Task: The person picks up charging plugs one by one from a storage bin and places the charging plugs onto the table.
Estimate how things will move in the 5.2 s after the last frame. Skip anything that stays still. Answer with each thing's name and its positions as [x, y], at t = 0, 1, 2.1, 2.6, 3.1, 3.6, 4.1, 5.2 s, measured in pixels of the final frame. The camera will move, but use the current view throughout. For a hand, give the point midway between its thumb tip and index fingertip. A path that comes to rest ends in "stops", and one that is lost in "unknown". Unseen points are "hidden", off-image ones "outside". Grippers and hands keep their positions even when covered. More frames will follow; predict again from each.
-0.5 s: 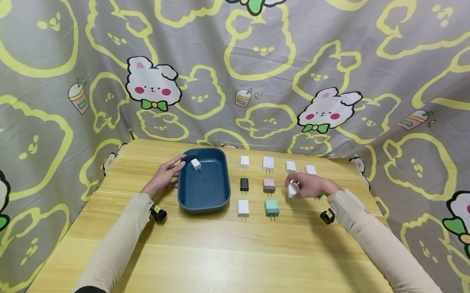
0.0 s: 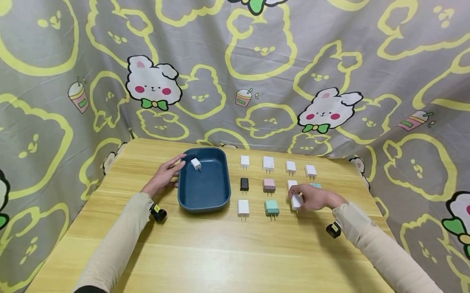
larger white charging plug: [297, 201] [295, 211] stops
right hand: [296, 206] [295, 215] [265, 173] [232, 159] [211, 157] [197, 161] [192, 163] [203, 167]

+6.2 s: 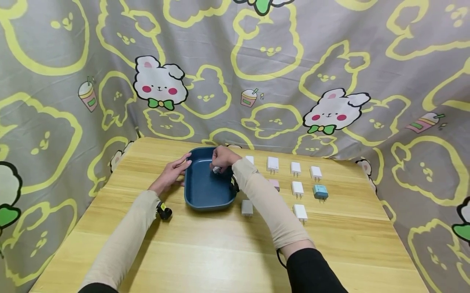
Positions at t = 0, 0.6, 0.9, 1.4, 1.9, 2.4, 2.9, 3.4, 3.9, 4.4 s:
small white charging plug: [216, 169] [222, 167] [223, 166] [236, 166] [261, 170] [286, 179] [302, 186] [321, 194] [326, 207] [325, 212]
right hand: [212, 166] [218, 165] [219, 163] [233, 162] [258, 166] [284, 177] [301, 185] [320, 195] [327, 208] [327, 214]

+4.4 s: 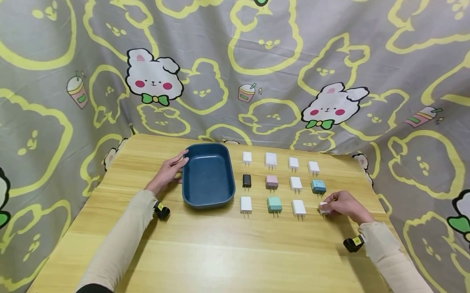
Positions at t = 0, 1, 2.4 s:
left hand: [186, 154] [175, 145] [234, 178]
right hand: [325, 210] [340, 177] [236, 176]

